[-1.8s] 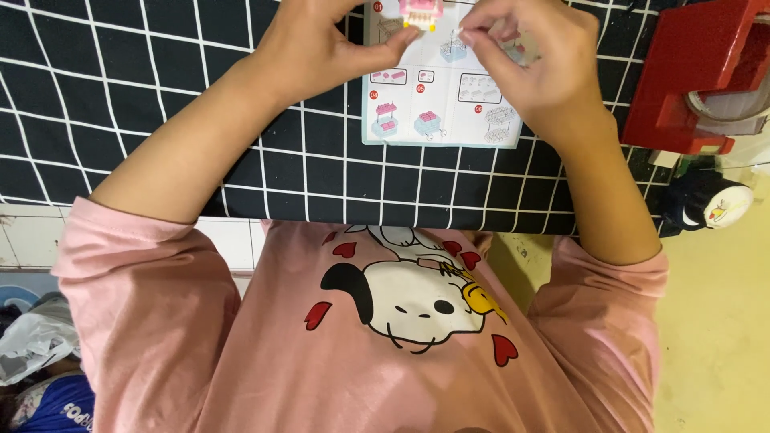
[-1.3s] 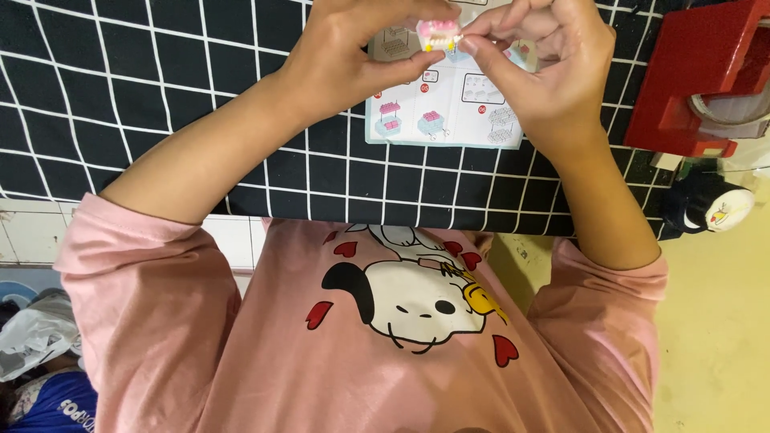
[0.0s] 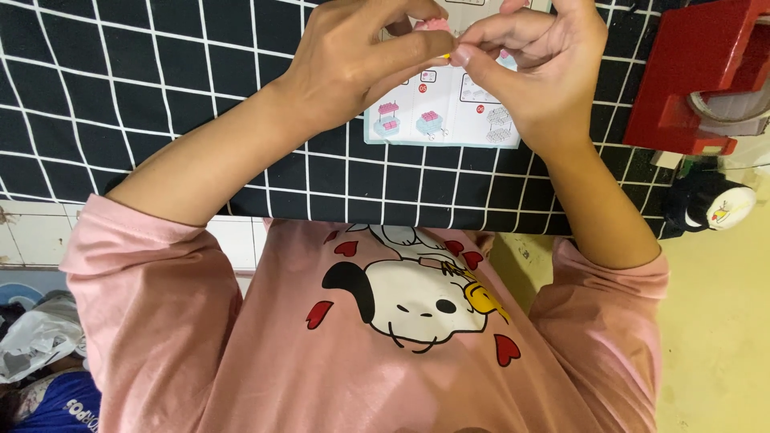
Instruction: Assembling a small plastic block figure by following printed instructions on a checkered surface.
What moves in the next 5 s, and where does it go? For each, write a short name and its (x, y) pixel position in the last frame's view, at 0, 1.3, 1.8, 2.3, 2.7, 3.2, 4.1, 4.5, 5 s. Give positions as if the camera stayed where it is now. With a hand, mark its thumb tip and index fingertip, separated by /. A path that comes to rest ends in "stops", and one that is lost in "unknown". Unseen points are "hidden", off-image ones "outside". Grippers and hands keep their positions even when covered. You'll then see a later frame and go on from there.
pink and white block figure: (434, 35) (432, 42) (430, 46) (430, 51) (431, 53) (431, 56) (432, 62) (430, 66) (431, 73)
left hand: (449, 38)/(449, 41) (444, 49)/(442, 37) (449, 55)/(436, 37) (444, 61)/(442, 52) (448, 65)/(444, 49) (449, 72)/(436, 47) (451, 81)/(440, 57) (445, 84)/(439, 61) (446, 92)/(444, 68)
right hand: (454, 48)/(509, 6) (468, 38)/(458, 29) (468, 50)/(453, 35) (455, 52)/(455, 44) (469, 49)/(456, 40) (468, 50)/(456, 41) (469, 60)/(459, 48) (465, 63)/(451, 56) (488, 61)/(506, 46)

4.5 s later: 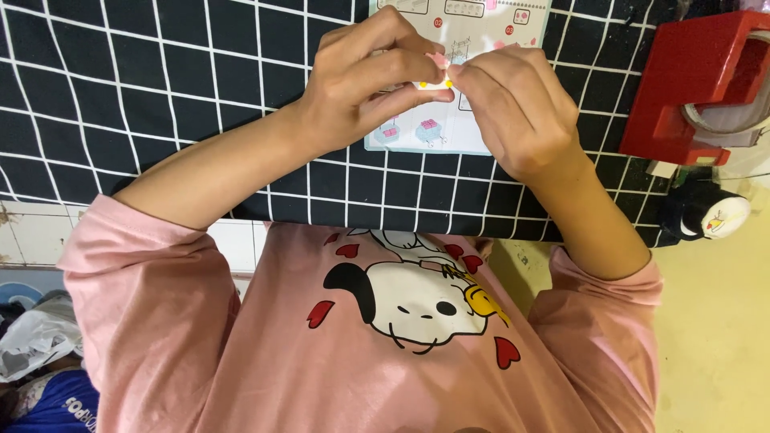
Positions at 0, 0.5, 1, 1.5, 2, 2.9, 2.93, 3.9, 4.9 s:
pink and white block figure: (434, 76) (435, 82) (437, 58) (428, 45) (445, 69) (454, 61) (454, 61) (458, 65) (453, 75)
left hand: (449, 93)/(443, 70) (449, 100)/(448, 78) (435, 73)/(432, 54) (435, 61)/(433, 43) (459, 93)/(448, 66) (457, 87)/(457, 44) (457, 87)/(457, 44) (452, 81)/(463, 44) (447, 91)/(461, 49)
right hand: (468, 73)/(454, 66) (490, 71)/(509, 57) (494, 65)/(504, 59) (480, 73)/(488, 61) (460, 79)/(466, 73) (469, 72)/(479, 65) (470, 71)/(479, 65) (474, 74)/(483, 68) (466, 87)/(478, 72)

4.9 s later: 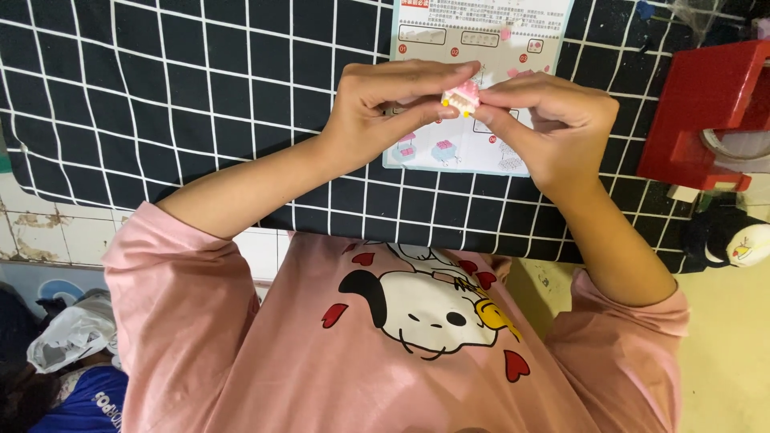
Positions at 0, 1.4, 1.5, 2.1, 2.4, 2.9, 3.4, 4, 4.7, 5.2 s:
pink and white block figure: (461, 99) (465, 104) (465, 104) (462, 100) (463, 92) (462, 79) (460, 97) (461, 96) (449, 74) (435, 54)
left hand: (455, 113)/(466, 76) (463, 123)/(472, 83) (463, 121)/(471, 84) (460, 114)/(467, 79) (459, 107)/(468, 70) (463, 98)/(469, 58) (459, 111)/(466, 83) (457, 105)/(463, 80) (449, 91)/(450, 63) (448, 73)/(441, 38)
right hand: (474, 109)/(485, 95) (485, 114)/(487, 109) (485, 115)/(485, 107) (480, 111)/(479, 102) (463, 103)/(482, 94) (470, 88)/(481, 76) (464, 104)/(476, 94) (466, 103)/(478, 93) (513, 76)/(522, 73) (508, 94)/(501, 92)

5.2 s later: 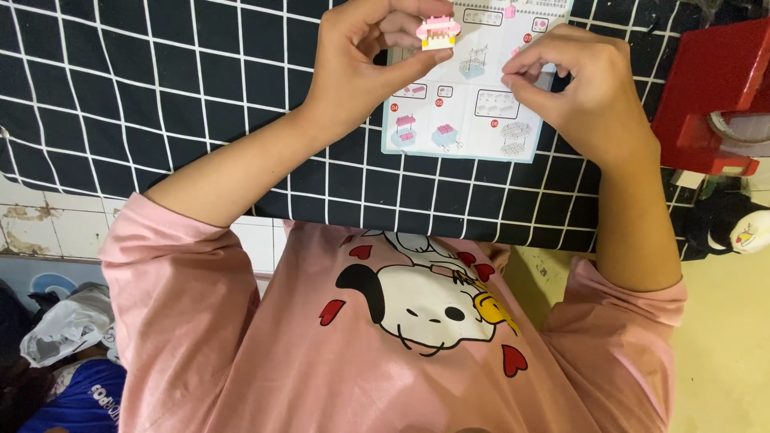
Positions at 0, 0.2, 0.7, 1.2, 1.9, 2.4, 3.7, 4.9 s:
pink and white block figure: (438, 32) (436, 37) (441, 56) (436, 38) (429, 24) (426, 19) (433, 10) (430, 8)
left hand: (451, 54)/(445, 16) (452, 59)/(441, 20) (454, 67)/(448, 41) (446, 55)/(445, 18) (444, 46)/(435, 8) (441, 40)/(433, 2) (435, 26)/(442, 2) (426, 34)/(415, 6)
right hand: (511, 78)/(505, 76) (510, 78)/(506, 75) (509, 81)/(506, 79) (503, 89)/(504, 84) (499, 108)/(496, 87) (501, 98)/(501, 98) (514, 93)/(513, 90) (519, 57)/(514, 52)

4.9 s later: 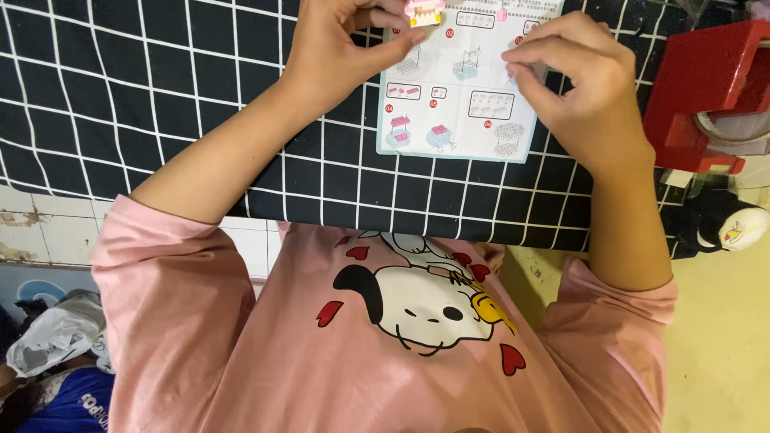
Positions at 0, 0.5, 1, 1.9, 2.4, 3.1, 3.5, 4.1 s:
pink and white block figure: (425, 11) (420, 9) outside (417, 20) (437, 63) (444, 57) stops
left hand: (421, 36)/(410, 8) (419, 21)/(401, 20) outside (415, 31)/outside (427, 60)/(443, 45) (432, 62)/(442, 50) (425, 59)/(437, 47) (429, 63)/(438, 43)
right hand: (512, 59)/(507, 54) (548, 26)/(544, 31) outside (501, 16)/(508, 16) (450, 66)/(454, 59) (458, 61)/(457, 52) (451, 68)/(453, 54) (452, 60)/(453, 57)

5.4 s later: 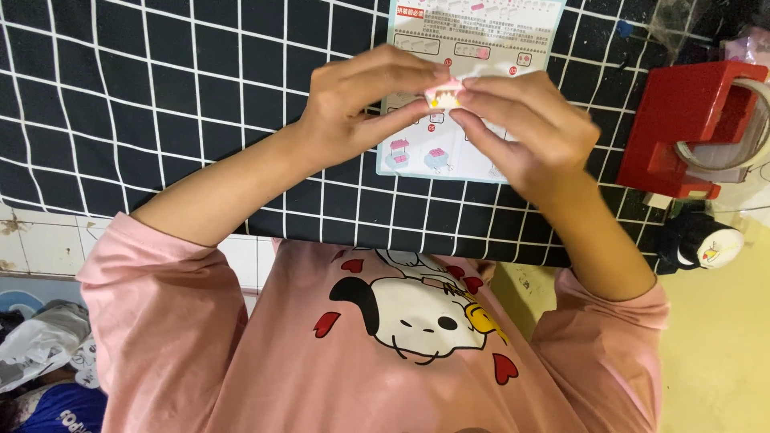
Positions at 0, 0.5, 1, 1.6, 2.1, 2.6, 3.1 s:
pink and white block figure: (444, 95) (425, 50) (427, 51) (425, 51) (418, 42) (426, 62) (422, 65)
small pink block: (482, 52) (482, 52) (482, 52) (482, 52) (478, 59) (480, 67) (481, 65)
left hand: (437, 110)/(441, 81) (426, 68)/(423, 39) (429, 73)/(425, 40) (429, 72)/(425, 39) (424, 63)/(419, 33) (424, 72)/(425, 52) (420, 73)/(429, 59)
right hand: (452, 111)/(465, 98) (529, 69)/(527, 61) (505, 84)/(504, 79) (504, 80)/(508, 69) (480, 62)/(478, 48) (481, 71)/(482, 54) (508, 59)/(501, 48)

